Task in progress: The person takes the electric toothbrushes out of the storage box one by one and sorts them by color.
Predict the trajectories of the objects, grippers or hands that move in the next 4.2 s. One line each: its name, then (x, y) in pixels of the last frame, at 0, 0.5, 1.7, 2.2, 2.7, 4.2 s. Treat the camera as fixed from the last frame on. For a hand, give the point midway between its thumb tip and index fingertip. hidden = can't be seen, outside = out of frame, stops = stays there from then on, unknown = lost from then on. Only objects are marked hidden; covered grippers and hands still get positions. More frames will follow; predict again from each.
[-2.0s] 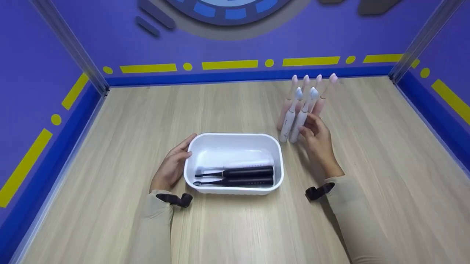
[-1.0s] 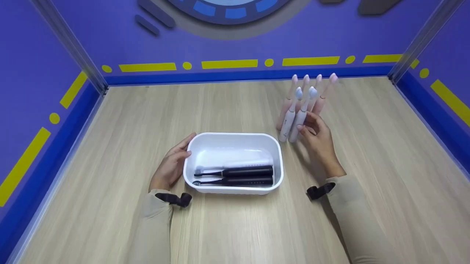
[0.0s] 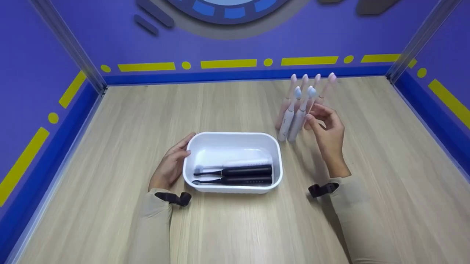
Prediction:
right hand: (313, 114) (300, 120) (256, 148) (248, 152) (243, 157) (239, 166)

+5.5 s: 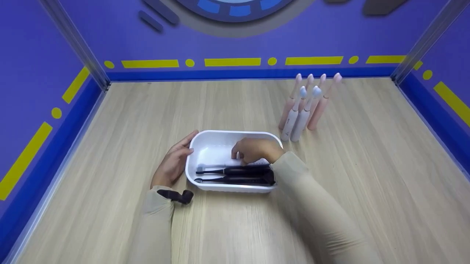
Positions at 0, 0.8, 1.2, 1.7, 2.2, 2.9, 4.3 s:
white electric toothbrush: (236, 163) (236, 163) (237, 160) (235, 156) (235, 150) (239, 137) (279, 114)
right hand: (242, 165) (244, 165) (244, 162) (243, 157) (242, 152) (245, 142) (282, 123)

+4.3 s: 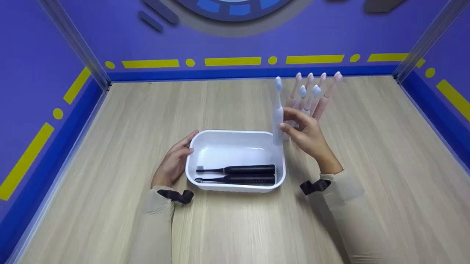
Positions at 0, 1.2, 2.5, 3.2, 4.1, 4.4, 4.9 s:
white electric toothbrush: (278, 114) (310, 112) (319, 114) (318, 116) (315, 117) stops
right hand: (282, 122) (311, 119) (320, 120) stops

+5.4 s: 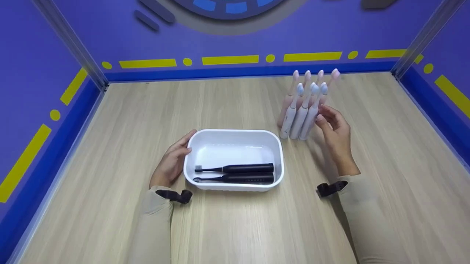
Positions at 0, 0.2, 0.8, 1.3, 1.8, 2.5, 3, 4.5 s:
right hand: (322, 115) (327, 112) (318, 114) (287, 124) (264, 133) (246, 147) (241, 156) (241, 172)

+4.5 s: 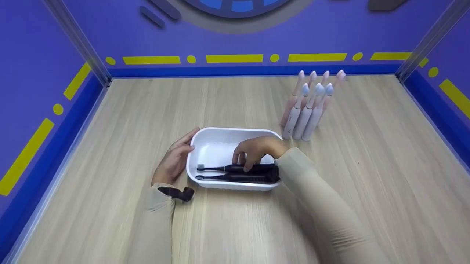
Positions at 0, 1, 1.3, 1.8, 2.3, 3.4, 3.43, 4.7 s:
black electric toothbrush with gold ring: (236, 169) (237, 169) (236, 170) (237, 169) (236, 165) (235, 154) (235, 153) (250, 134)
right hand: (243, 171) (243, 173) (244, 174) (244, 173) (244, 169) (241, 158) (241, 158) (255, 139)

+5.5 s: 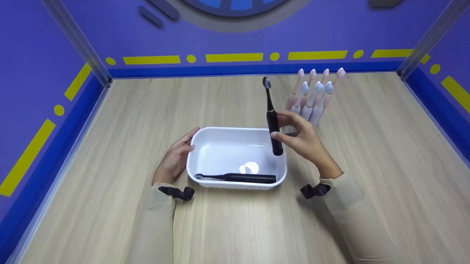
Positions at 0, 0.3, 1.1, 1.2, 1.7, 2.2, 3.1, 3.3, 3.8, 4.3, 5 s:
black electric toothbrush with gold ring: (272, 119) (280, 115) (299, 111) (300, 112) (301, 116) (297, 121) (298, 125) stops
right hand: (276, 127) (283, 124) (300, 120) (301, 120) (303, 125) (299, 129) (300, 132) (301, 132) (301, 133) (303, 131) (311, 123)

